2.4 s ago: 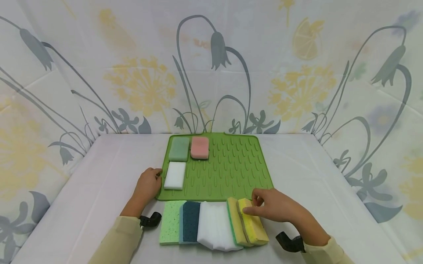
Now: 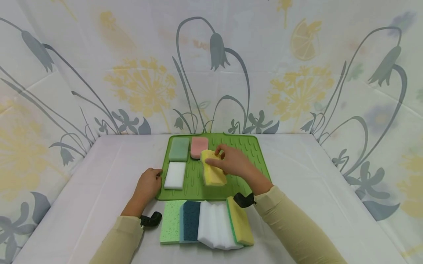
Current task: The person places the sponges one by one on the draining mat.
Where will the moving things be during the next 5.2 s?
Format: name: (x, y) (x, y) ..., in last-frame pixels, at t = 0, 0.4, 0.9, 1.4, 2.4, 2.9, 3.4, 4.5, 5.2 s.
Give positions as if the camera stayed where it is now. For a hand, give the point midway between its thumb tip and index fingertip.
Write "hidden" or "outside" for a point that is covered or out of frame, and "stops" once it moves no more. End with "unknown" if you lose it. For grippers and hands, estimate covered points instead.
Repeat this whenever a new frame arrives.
thick yellow cellulose sponge: (213, 168) (208, 167) (204, 168) (202, 171) stops
right hand: (213, 159) (207, 158) (203, 160) (200, 162) (201, 164) (203, 166) (212, 174) (238, 201) (235, 206)

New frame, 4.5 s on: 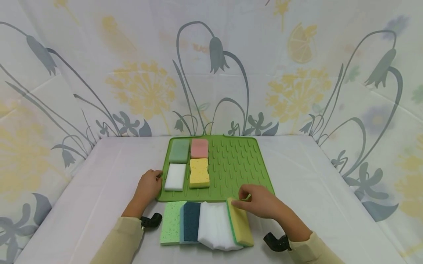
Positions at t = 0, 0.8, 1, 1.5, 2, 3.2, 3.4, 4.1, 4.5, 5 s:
yellow sponge with green scouring pad: (241, 222) (240, 222) (240, 222) (242, 218) (242, 201) (226, 161) (225, 158) (222, 150) (220, 150) (219, 150)
right hand: (237, 202) (235, 207) (235, 206) (236, 201) (236, 186) (223, 150) (221, 147) (220, 141) stops

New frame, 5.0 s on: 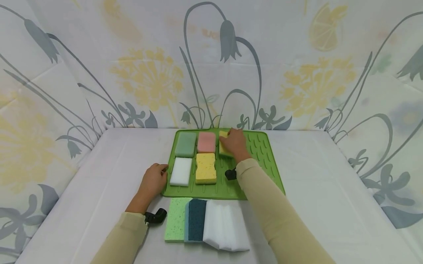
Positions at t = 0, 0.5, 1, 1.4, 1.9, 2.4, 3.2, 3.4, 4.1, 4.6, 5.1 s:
white sponge: (237, 226) (237, 226) (237, 226) (237, 226) (237, 226) (237, 226) (237, 226) (237, 226) (238, 227) (242, 222) (242, 210)
right hand: (226, 136) (225, 139) (224, 138) (224, 142) (226, 155) (230, 171) (236, 211) (236, 215) (234, 216) (237, 210) (238, 198)

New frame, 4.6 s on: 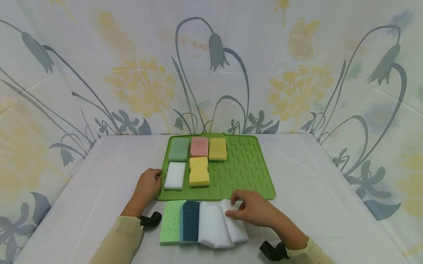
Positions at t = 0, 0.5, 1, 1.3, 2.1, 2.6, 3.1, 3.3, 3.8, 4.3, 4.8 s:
white sponge: (235, 221) (235, 210) (230, 194) (228, 189) (222, 177) (221, 177) stops
right hand: (230, 210) (230, 198) (228, 184) (225, 178) (220, 168) (216, 168) (215, 169) (216, 169) (216, 169) (217, 172) (216, 184)

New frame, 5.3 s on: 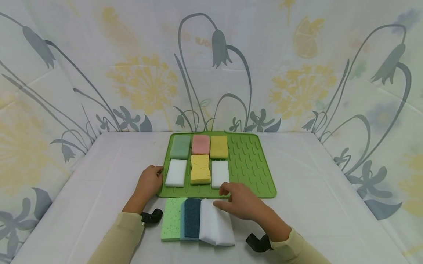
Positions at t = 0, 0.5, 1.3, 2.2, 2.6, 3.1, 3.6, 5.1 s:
white sponge: (223, 223) (223, 223) (226, 222) (229, 210) (229, 201) (233, 185) (235, 170) (239, 151)
right hand: (218, 199) (218, 210) (218, 208) (222, 195) (224, 187) (228, 173) (230, 159) (236, 142)

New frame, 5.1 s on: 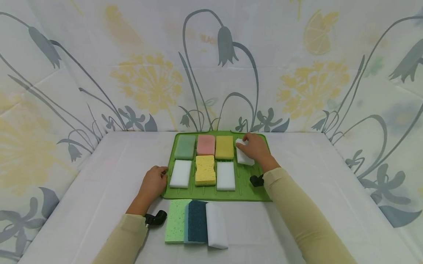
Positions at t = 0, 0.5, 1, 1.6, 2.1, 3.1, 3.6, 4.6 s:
right hand: (242, 142) (240, 140) (239, 141) (240, 141) (240, 142) (234, 159) (228, 171) (215, 200)

